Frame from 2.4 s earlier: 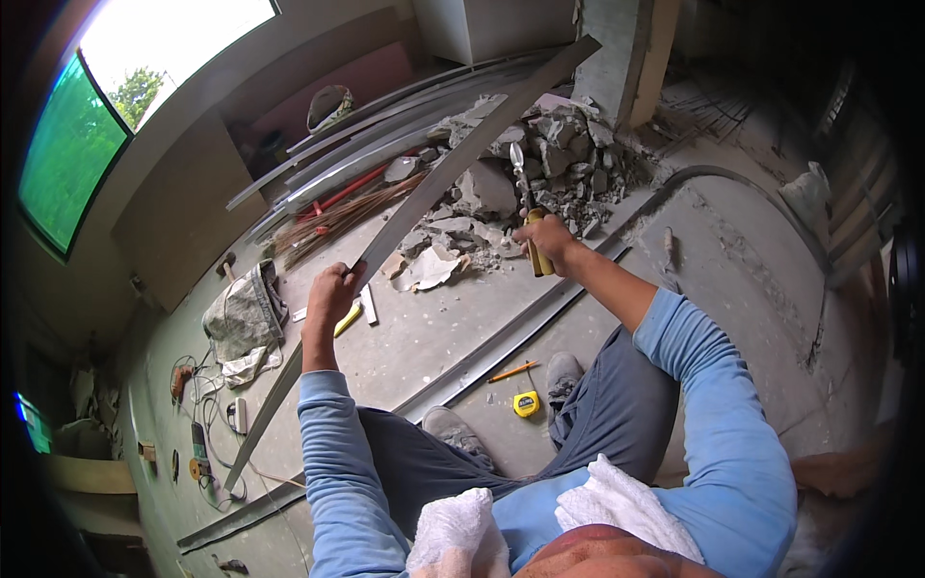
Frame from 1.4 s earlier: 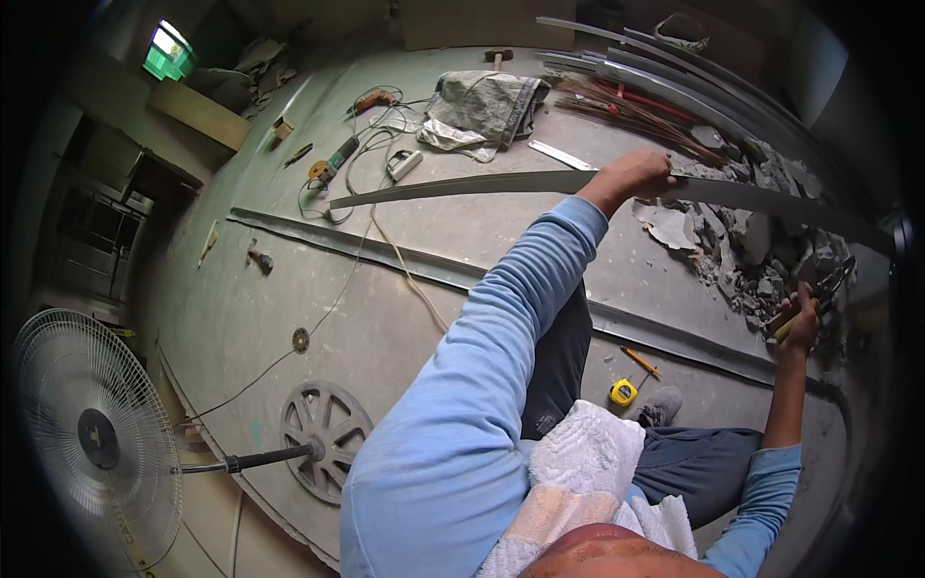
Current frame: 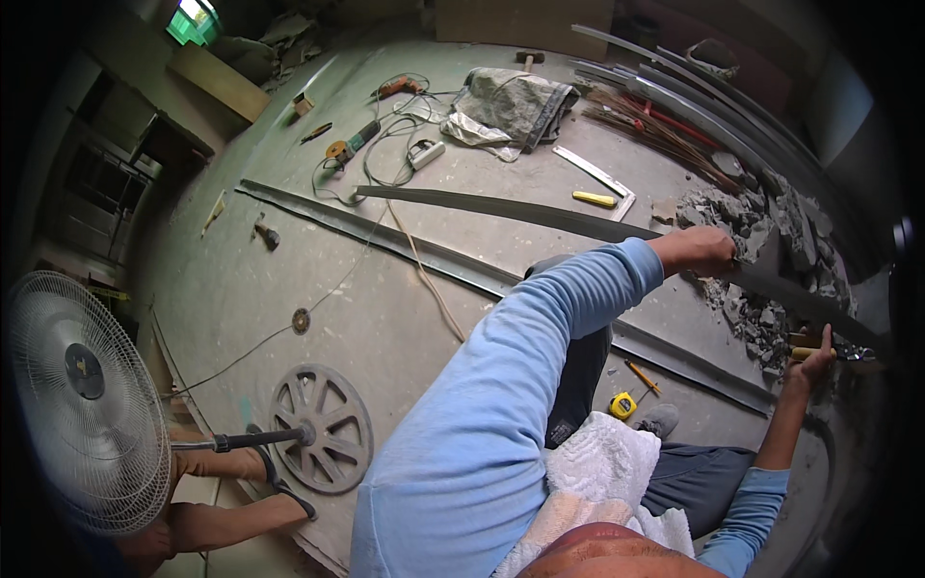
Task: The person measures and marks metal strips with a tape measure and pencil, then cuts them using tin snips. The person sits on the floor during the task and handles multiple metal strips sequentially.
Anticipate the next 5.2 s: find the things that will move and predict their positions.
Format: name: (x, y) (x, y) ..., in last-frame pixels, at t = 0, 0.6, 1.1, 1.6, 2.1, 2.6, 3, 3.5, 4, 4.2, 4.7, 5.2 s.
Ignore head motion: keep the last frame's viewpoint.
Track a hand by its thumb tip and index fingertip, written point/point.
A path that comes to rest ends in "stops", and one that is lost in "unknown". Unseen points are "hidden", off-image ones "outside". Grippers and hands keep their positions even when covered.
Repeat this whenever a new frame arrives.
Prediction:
long grey metal angle strip: (679, 251) (686, 253) (688, 254) (686, 256) (688, 265) (681, 266) (681, 268) (680, 255) (681, 244) (680, 244) (682, 234) (688, 223)
yellow-handled tin snips: (824, 350) (832, 351) (830, 353) (833, 358) (837, 371) (834, 370) (827, 368) (821, 389) (818, 395) (820, 393) (826, 386) (830, 387)
left hand: (734, 272)/(719, 266) (739, 276)/(725, 269) (741, 279)/(726, 271) (739, 284)/(728, 274) (724, 286)/(707, 259) (645, 256)/(644, 239) (632, 248)/(632, 227) (656, 242)/(654, 227) (669, 239)/(670, 224) (665, 236)/(668, 222) (670, 225)/(665, 211) (680, 218)/(656, 206)
right hand: (827, 325)/(824, 324) (829, 332)/(827, 329) (830, 335)/(828, 332) (835, 338)/(833, 337) (845, 349)/(841, 351) (841, 353)/(837, 354) (833, 351)/(828, 352) (831, 381)/(824, 384) (830, 391)/(827, 390) (831, 390)/(827, 390) (836, 383)/(834, 383) (845, 382)/(839, 385)

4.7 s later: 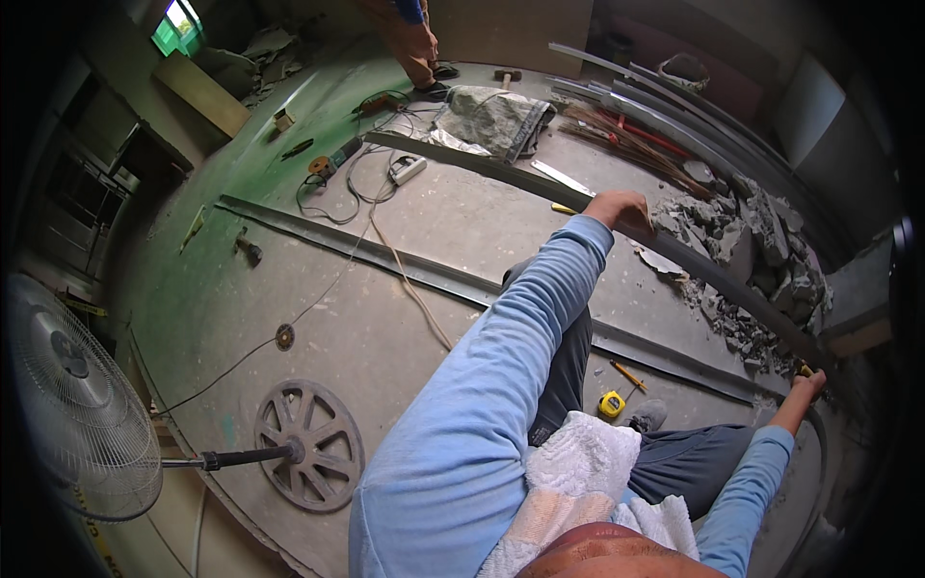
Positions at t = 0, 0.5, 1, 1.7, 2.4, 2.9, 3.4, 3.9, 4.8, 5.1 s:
long grey metal angle strip: (658, 241) (663, 231) (669, 228) (666, 232) (645, 273) (681, 284) (699, 258) (691, 263) (692, 283) (690, 287)
yellow-handled tin snips: (808, 371) (812, 371) (817, 373) (842, 397) (748, 346) (750, 345) (709, 349) (711, 358) stops
left hand: (647, 232)/(642, 220) (657, 225)/(634, 215) (665, 222)/(635, 209) (649, 225)/(624, 212) (490, 220)/(474, 212) (706, 311)/(696, 284) (710, 284)/(696, 263) (726, 296)/(697, 271) (731, 318)/(703, 290) (727, 320)/(702, 296)
right hand: (818, 367)/(816, 367) (826, 364)/(821, 368) (830, 365)/(825, 366) (856, 388)/(850, 389) (755, 329)/(756, 331) (752, 322)/(751, 325) (684, 375)/(709, 355) (689, 385)/(708, 364) stops

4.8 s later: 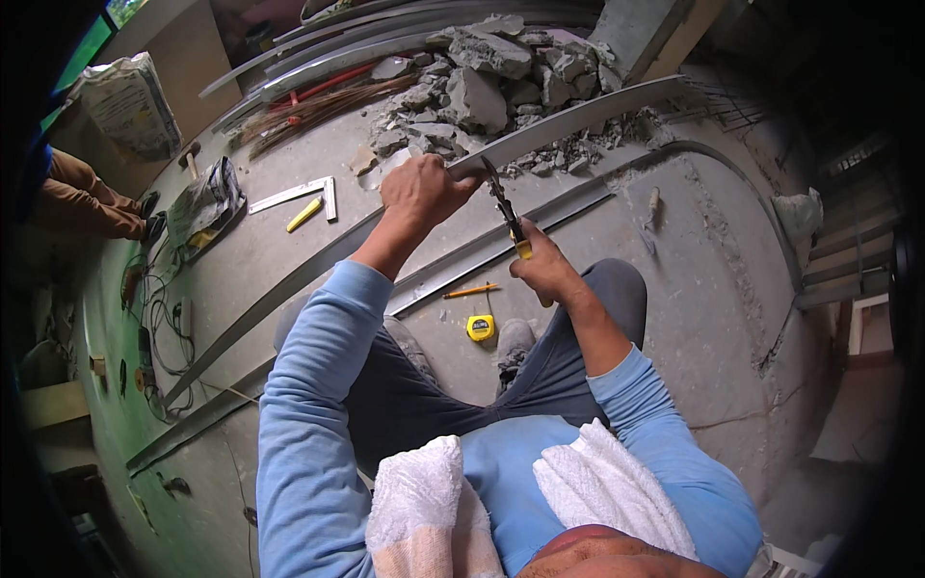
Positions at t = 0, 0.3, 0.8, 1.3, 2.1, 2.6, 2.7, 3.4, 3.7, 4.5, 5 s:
long grey metal angle strip: (416, 191) (418, 196) (415, 202) (414, 200) (405, 196) (405, 187) (405, 186) (397, 181) (397, 183) (380, 201) (379, 200)
yellow-handled tin snips: (510, 220) (513, 222) (513, 225) (515, 227) (513, 218) (512, 216) (512, 215) (497, 229) (496, 228) (477, 237) (473, 234)
left hand: (485, 180)/(437, 183) (484, 185)/(441, 189) (483, 189)/(439, 192) (482, 188)/(437, 187) (433, 204)/(425, 193) (444, 193)/(427, 189) (451, 188)/(430, 187) (457, 171)/(418, 172) (454, 171)/(427, 176) (434, 186)/(430, 173) (437, 188)/(428, 170)
right hand: (515, 264)/(515, 227) (519, 262)/(518, 221) (519, 269)/(518, 219) (520, 269)/(519, 233) (518, 257)/(516, 236) (514, 254)/(514, 235) (515, 257)/(511, 235) (500, 274)/(496, 241) (500, 270)/(496, 238) (481, 279)/(482, 232) (476, 276)/(476, 226)

